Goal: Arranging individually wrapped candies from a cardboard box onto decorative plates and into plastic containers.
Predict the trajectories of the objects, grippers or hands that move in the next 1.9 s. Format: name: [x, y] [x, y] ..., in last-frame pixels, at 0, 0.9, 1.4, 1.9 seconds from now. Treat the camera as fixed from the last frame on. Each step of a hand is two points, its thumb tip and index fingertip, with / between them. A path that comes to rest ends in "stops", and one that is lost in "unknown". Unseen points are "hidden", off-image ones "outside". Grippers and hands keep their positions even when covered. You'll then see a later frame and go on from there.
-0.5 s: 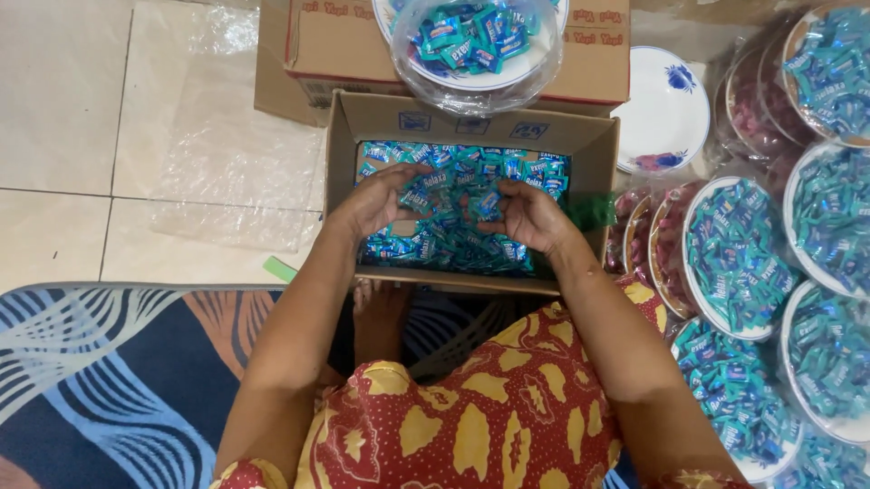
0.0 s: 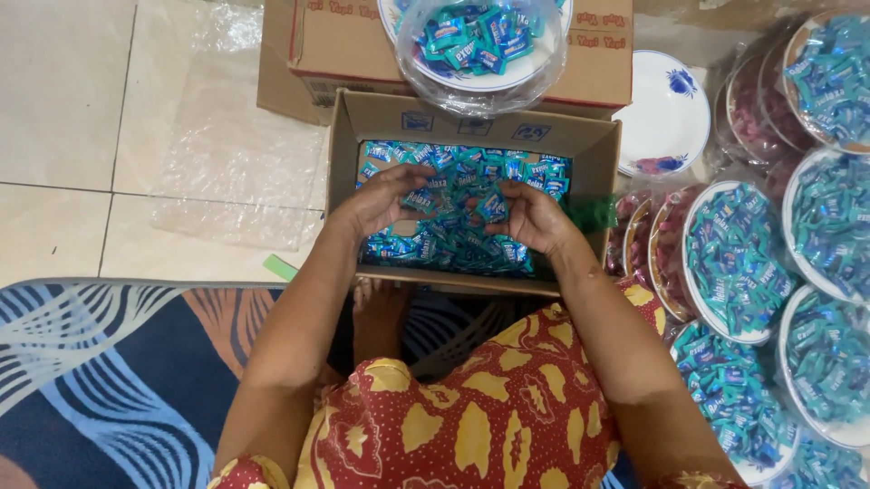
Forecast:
handful of teal wrapped candies: [423, 196] [434, 136] hidden hidden
handful of teal wrapped candies: [491, 206] [523, 160] [459, 42] hidden
clear plastic bag with candy plate: [478, 43] [478, 43] [475, 5] outside
left hand: [422, 182]/[434, 168] [443, 144]/[457, 115] [417, 31]/outside outside
right hand: [499, 187]/[499, 186] [534, 139]/[527, 140] [455, 70]/[437, 51] [534, 84]/[491, 71]

